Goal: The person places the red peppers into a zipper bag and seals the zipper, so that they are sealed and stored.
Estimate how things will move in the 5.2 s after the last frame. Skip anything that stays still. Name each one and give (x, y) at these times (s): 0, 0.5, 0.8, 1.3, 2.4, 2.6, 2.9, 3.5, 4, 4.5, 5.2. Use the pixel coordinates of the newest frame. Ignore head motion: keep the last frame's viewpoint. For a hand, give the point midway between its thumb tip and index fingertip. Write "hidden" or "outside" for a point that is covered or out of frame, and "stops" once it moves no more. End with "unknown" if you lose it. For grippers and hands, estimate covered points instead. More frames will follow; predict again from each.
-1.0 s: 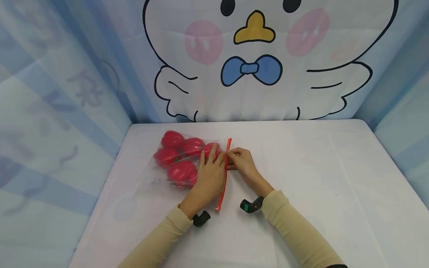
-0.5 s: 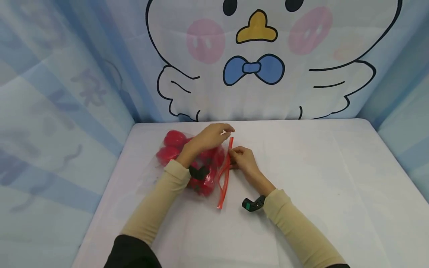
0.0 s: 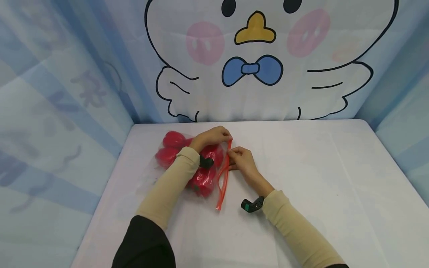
left hand: (232, 139) (229, 140) (227, 138) (226, 137) (226, 133) (226, 133) (226, 132) (226, 133) stops
right hand: (228, 152) (228, 151) (227, 151) (226, 159) (227, 174) (225, 178) (226, 178) (232, 166) (226, 159) (226, 161) (225, 176)

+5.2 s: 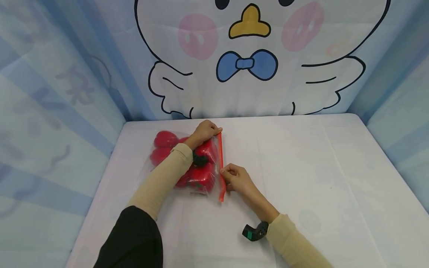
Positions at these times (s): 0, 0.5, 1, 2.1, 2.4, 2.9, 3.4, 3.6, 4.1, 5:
left hand: (221, 133) (221, 133) (225, 132) (226, 164) (225, 163) (223, 158) (225, 158) (225, 156) (212, 159) unknown
right hand: (222, 173) (223, 177) (224, 177) (226, 171) (225, 170) (227, 180) (228, 187) stops

